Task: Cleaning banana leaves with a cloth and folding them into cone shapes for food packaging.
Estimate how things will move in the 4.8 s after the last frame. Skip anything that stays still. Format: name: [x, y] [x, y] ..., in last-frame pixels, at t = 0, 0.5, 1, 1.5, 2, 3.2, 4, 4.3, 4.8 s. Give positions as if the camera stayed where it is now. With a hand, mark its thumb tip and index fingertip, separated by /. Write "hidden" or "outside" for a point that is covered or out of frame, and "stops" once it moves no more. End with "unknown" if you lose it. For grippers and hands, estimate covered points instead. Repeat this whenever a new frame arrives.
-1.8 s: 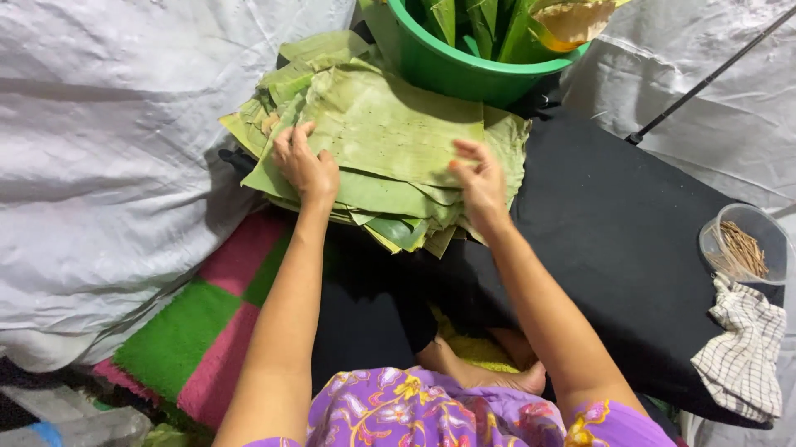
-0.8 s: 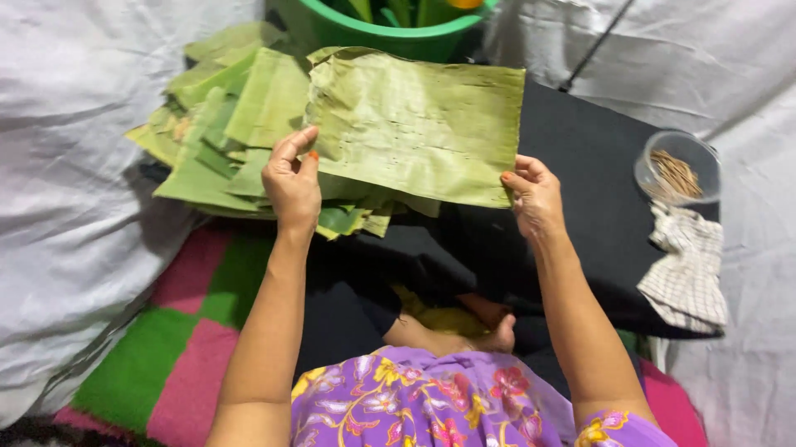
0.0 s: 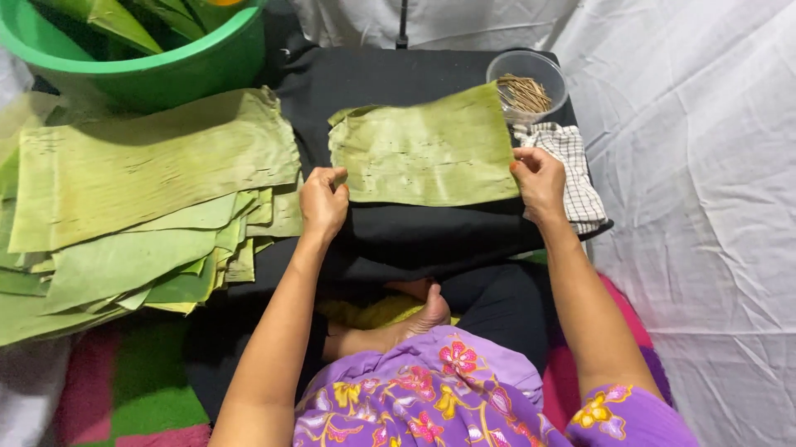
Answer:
banana leaf piece: [424, 150] [427, 153] [433, 150] [442, 156] [419, 159] [443, 155] [439, 150] [422, 160] [421, 163]
white checkered cloth: [572, 178] [576, 171] [401, 166] [421, 157] [471, 156] [380, 175] [412, 157] [487, 154] [470, 164]
left hand: [343, 188]/[346, 172] [347, 163]/[349, 140] [348, 177]/[358, 149] [349, 179]/[357, 151] [347, 178]/[354, 150] [355, 193]/[360, 181] [353, 190]/[350, 149] stops
right hand: [511, 166]/[515, 152] [588, 153]/[586, 132] [370, 175]/[360, 145] [391, 145]/[386, 119] [441, 155]/[439, 131] [369, 181]/[350, 152] [394, 164]/[383, 139] [460, 155]/[461, 131] [447, 168]/[440, 143]

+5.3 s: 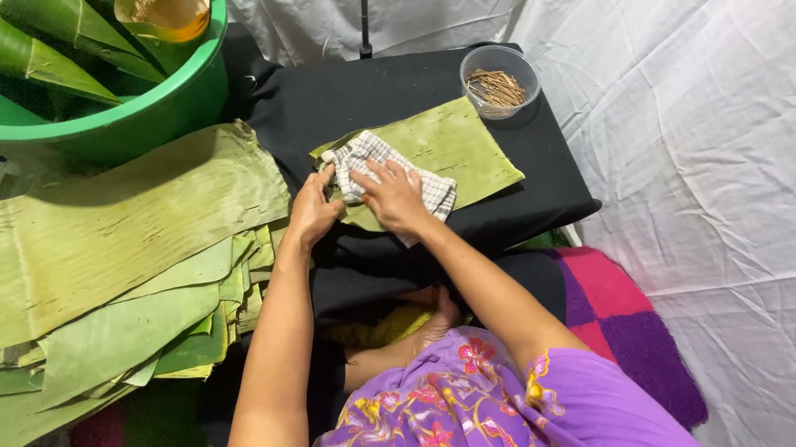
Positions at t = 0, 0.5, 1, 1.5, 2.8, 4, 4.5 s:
banana leaf piece: [423, 155] [404, 164] [398, 170] [396, 139] [418, 165] [414, 175] [410, 179]
white checkered cloth: [389, 183] [469, 179] [400, 234] [477, 188] [378, 187] [411, 176] [459, 159]
left hand: [338, 208]/[331, 165] [334, 186]/[327, 158] [292, 160]/[278, 120] [340, 178]/[329, 162] [347, 201]/[312, 166] stops
right hand: [363, 198]/[347, 173] [463, 173]/[446, 129] [379, 215]/[373, 201] [491, 167]/[483, 171] [348, 196]/[335, 175] [385, 171]/[372, 160] [433, 162]/[428, 141]

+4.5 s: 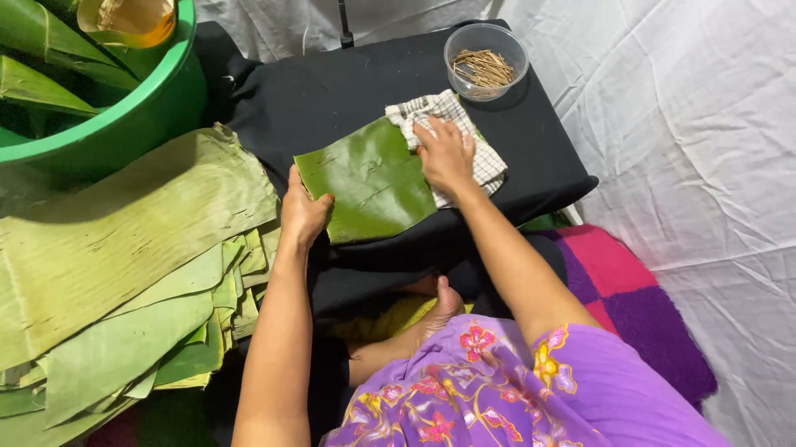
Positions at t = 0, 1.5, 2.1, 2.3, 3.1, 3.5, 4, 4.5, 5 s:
banana leaf piece: [397, 171] [400, 168] [393, 172] [405, 159] [408, 156] [398, 173] [390, 168] [408, 162] [400, 177]
white checkered cloth: [448, 145] [412, 158] [431, 153] [370, 185] [379, 183] [415, 170] [509, 150] [532, 156] [541, 154]
left hand: [337, 196]/[297, 163] [339, 196]/[300, 161] [336, 197]/[298, 163] [333, 197]/[296, 164] [336, 197]/[300, 164] [338, 201]/[300, 165] [315, 186]/[311, 175] [365, 219]/[396, 213] [352, 198]/[334, 158]
right hand: [421, 150]/[415, 129] [384, 162]/[375, 143] [401, 160]/[393, 138] [342, 200]/[326, 180] [355, 197]/[338, 175] [381, 176]/[375, 158] [508, 140]/[489, 126] [516, 141]/[506, 138] [425, 183]/[424, 151]

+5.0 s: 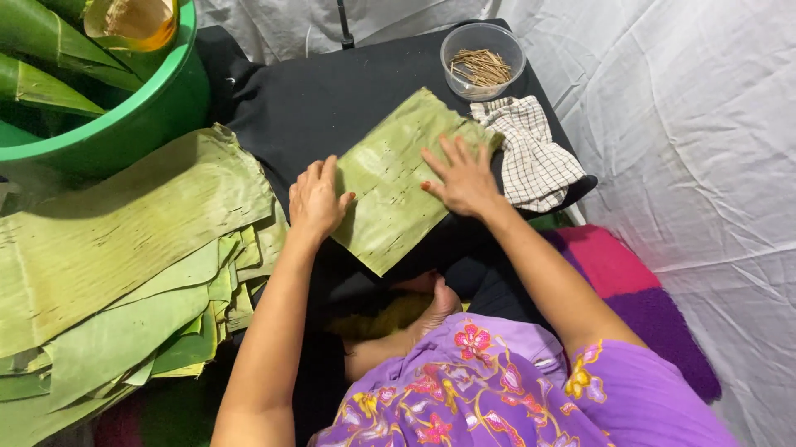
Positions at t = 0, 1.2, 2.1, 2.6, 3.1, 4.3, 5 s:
banana leaf piece: [398, 178] [385, 188] [390, 202] [390, 188] [393, 189] stops
left hand: [351, 198]/[334, 159] [351, 179]/[343, 156] [336, 174]/[340, 168] [335, 182]/[334, 165] stops
right hand: [422, 183]/[422, 152] [433, 145]/[426, 131] [425, 155]/[420, 156] [496, 119]/[454, 132] [464, 144]/[466, 125] [444, 170]/[439, 154] [415, 155]/[423, 148]

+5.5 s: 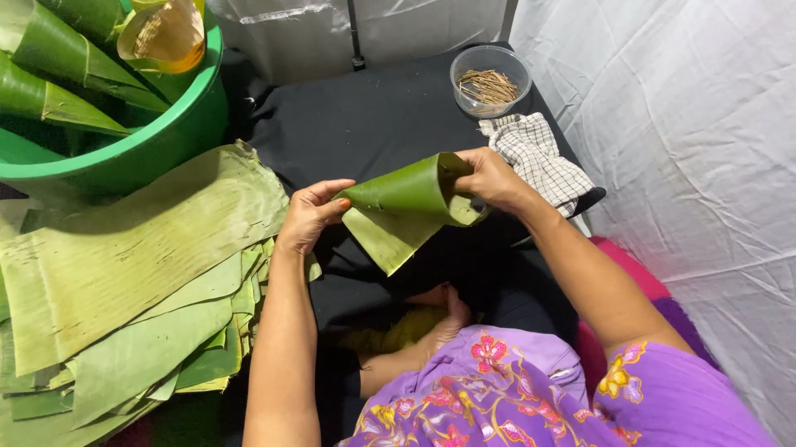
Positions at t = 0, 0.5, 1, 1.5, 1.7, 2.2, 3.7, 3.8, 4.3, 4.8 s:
banana leaf piece: [407, 201] [398, 203] [374, 168] [371, 185] [374, 177] [388, 177] [367, 152] [365, 152] [350, 136] [378, 139]
left hand: [348, 202]/[347, 183] [379, 244]/[381, 203] [367, 222]/[361, 179] [362, 262]/[383, 202] [356, 242]/[380, 215] [383, 254]/[388, 219] [379, 220]/[363, 218] [378, 219]/[363, 217] [370, 188]/[341, 159] [397, 213]/[361, 151]
right hand: [459, 193]/[441, 180] [419, 149]/[388, 167] [404, 140]/[397, 127] [373, 137]/[366, 119] [382, 135]/[356, 83] [380, 123]/[368, 103] [399, 121]/[395, 119] [397, 130]/[397, 112] [367, 166]/[390, 120] [379, 146]/[379, 139]

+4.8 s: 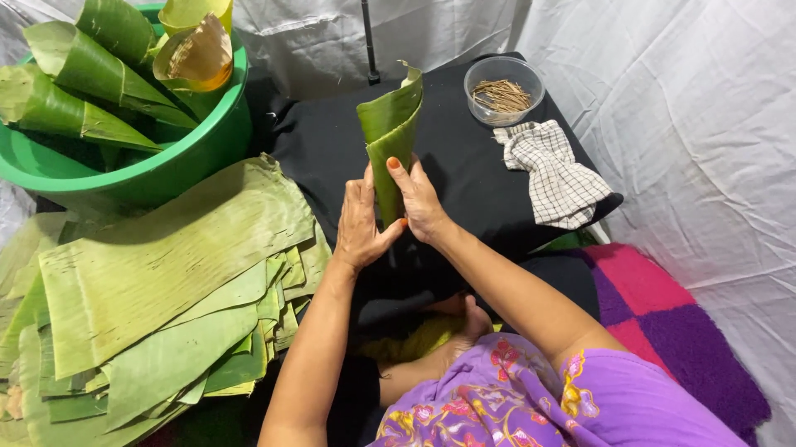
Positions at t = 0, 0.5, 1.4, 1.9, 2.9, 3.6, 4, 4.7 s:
banana leaf piece: [391, 149] [382, 175] [369, 182] [368, 182] [340, 167] [479, 113] [488, 110] [461, 102]
left hand: [409, 220]/[374, 161] [373, 191]/[364, 167] [373, 190]/[331, 154] [384, 197]/[325, 151] [368, 183]/[334, 171] [500, 161]/[462, 129] [508, 143]/[481, 122] [484, 131]/[451, 120]
right hand: [391, 156]/[391, 149] [398, 166]/[393, 191] [395, 215]/[397, 186] [394, 222]/[394, 186] [392, 219]/[390, 205] [488, 195]/[489, 187] [524, 185]/[522, 179] [495, 180]/[504, 160]

